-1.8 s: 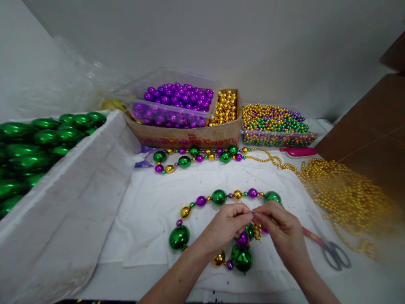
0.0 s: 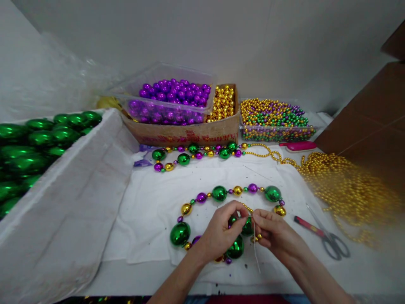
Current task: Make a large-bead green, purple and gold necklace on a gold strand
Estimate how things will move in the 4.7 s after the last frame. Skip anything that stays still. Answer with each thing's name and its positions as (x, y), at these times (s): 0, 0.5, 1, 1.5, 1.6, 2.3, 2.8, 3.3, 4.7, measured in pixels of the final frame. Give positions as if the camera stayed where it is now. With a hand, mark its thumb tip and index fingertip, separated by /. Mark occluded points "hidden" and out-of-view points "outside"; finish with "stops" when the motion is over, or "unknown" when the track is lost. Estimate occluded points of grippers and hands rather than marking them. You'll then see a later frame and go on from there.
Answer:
large-bead green, purple and gold necklace: (235, 221) (236, 218) (236, 229) (234, 225) (235, 224) (233, 224) (232, 229) (235, 225) (237, 227)
left hand: (246, 219)/(248, 220) (251, 225)/(256, 231) (244, 211)/(243, 216) (254, 225)/(254, 213) (256, 225)/(255, 215) (249, 221)/(245, 229) (247, 212)/(244, 217) (246, 220)/(244, 230) (227, 241)/(224, 259)
right hand: (251, 215)/(257, 226) (250, 217)/(253, 228) (253, 226)/(249, 234) (259, 224)/(258, 224) (258, 221)/(257, 222) (254, 223)/(253, 229) (259, 232)/(252, 236) (247, 211)/(240, 215) (271, 232)/(276, 241)

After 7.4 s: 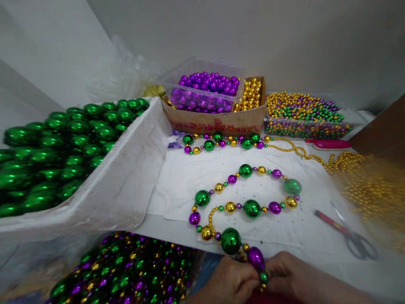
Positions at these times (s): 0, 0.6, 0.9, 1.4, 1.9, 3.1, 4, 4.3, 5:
large-bead green, purple and gold necklace: (240, 208) (239, 190) (247, 170) (238, 191) (248, 189) (240, 195) (244, 192) (243, 190) (254, 189)
left hand: (255, 286)/(258, 298) (235, 203)/(234, 213) (240, 156)/(238, 158) (242, 210)/(242, 217) (273, 206)/(275, 212) (257, 208)/(259, 218) (273, 201)/(272, 207) (267, 198)/(268, 203) (280, 201)/(284, 213)
right hand: (268, 296)/(274, 302) (252, 201)/(251, 209) (266, 149)/(259, 157) (258, 208)/(254, 210) (283, 201)/(279, 207) (277, 202)/(275, 210) (272, 186)/(274, 192) (281, 188)/(283, 197) (304, 176)/(306, 185)

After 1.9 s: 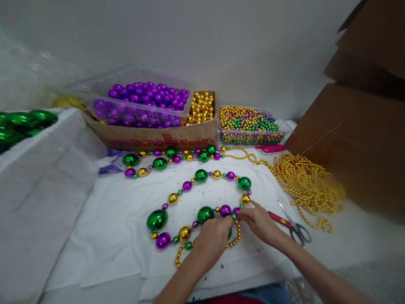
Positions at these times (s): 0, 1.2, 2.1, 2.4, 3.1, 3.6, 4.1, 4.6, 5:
large-bead green, purple and gold necklace: (205, 213) (196, 222) (201, 216) (199, 216) (204, 217) (202, 215) (205, 187) (206, 192) (213, 197)
left hand: (230, 226)/(234, 232) (213, 235)/(217, 246) (229, 220)/(230, 226) (224, 218)/(226, 223) (230, 224)/(237, 235) (222, 219)/(227, 227) (199, 162)/(203, 168) (211, 207)/(214, 213) (216, 210)/(219, 214)
right hand: (240, 217)/(237, 225) (235, 220)/(234, 229) (230, 201)/(232, 208) (235, 205)/(238, 214) (247, 192)/(250, 201) (234, 189)/(239, 196) (219, 126)/(224, 133) (229, 175)/(234, 182) (237, 182)/(243, 190)

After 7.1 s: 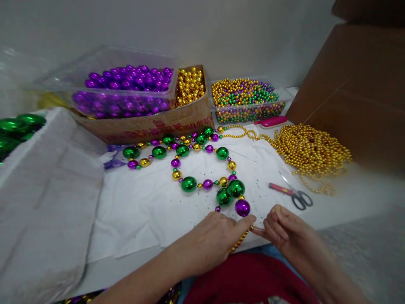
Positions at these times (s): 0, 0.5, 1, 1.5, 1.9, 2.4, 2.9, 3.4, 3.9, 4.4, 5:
large-bead green, purple and gold necklace: (218, 186) (216, 185) (206, 188) (226, 197) (225, 191) (221, 188) (221, 192) (226, 189) (224, 197) (224, 199) (220, 185)
left hand: (229, 236)/(254, 219) (230, 227)/(233, 238) (221, 237)/(243, 228) (243, 179)/(245, 188) (239, 200)/(241, 210) (240, 205)/(243, 217) (243, 220)/(253, 223) (245, 213)/(244, 221) (242, 216)/(245, 214) (238, 223)/(244, 232) (240, 210)/(240, 208)
right hand: (276, 212)/(280, 224) (257, 198)/(259, 212) (253, 203)/(255, 217) (261, 169)/(274, 185) (248, 199)/(251, 207) (255, 190)/(267, 205) (259, 203)/(268, 218) (259, 207)/(266, 219) (260, 194)/(263, 208) (254, 206)/(262, 220) (274, 219)/(268, 236)

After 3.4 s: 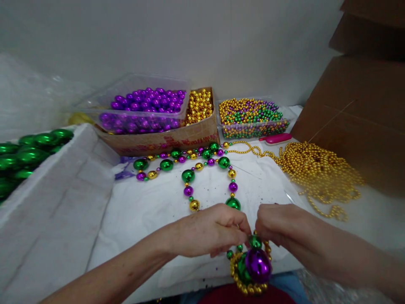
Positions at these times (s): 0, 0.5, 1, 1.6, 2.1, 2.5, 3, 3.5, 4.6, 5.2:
large-bead green, purple and gold necklace: (230, 211) (228, 218) (228, 220) (225, 205) (225, 213) (224, 216) (220, 213) (217, 216) (220, 225) (223, 224)
left hand: (249, 239)/(248, 248) (246, 240)/(249, 238) (242, 249)/(248, 260) (245, 234)/(245, 231) (245, 267)/(247, 269) (246, 265)/(243, 276) (227, 240)/(230, 242) (223, 249)/(224, 254) (230, 268)/(231, 280) (229, 263)/(231, 274)
right hand: (264, 234)/(271, 248) (265, 217)/(269, 233) (259, 232)/(267, 247) (280, 248)/(274, 267) (263, 236)/(264, 250) (265, 239)/(262, 250) (236, 236)/(230, 235) (233, 235)/(233, 243) (249, 223)/(258, 237) (256, 231)/(264, 247)

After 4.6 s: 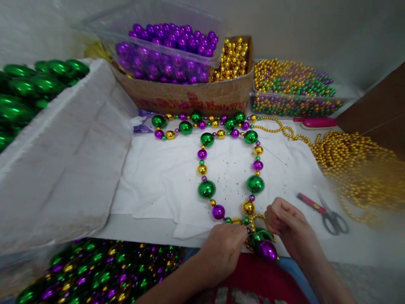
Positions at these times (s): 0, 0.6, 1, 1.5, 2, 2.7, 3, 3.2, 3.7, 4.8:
large-bead green, purple and gold necklace: (239, 198) (245, 197) (243, 199) (244, 195) (246, 190) (238, 187) (236, 185) (235, 185) (236, 184) (237, 187)
left hand: (245, 239)/(244, 249) (249, 236)/(250, 247) (248, 218)/(244, 227) (266, 228)/(265, 221) (266, 207)/(264, 216) (266, 185)/(265, 188) (261, 178)/(260, 178) (259, 175)/(258, 177) (266, 195)/(261, 197) (263, 183)/(256, 190)
right hand: (278, 205)/(285, 221) (286, 214)/(291, 231) (278, 215)/(279, 232) (272, 206)/(272, 220) (278, 205)/(274, 195) (264, 193)/(263, 189) (264, 190)/(255, 188) (261, 190)/(255, 194) (265, 193)/(266, 199) (260, 197)/(261, 205)

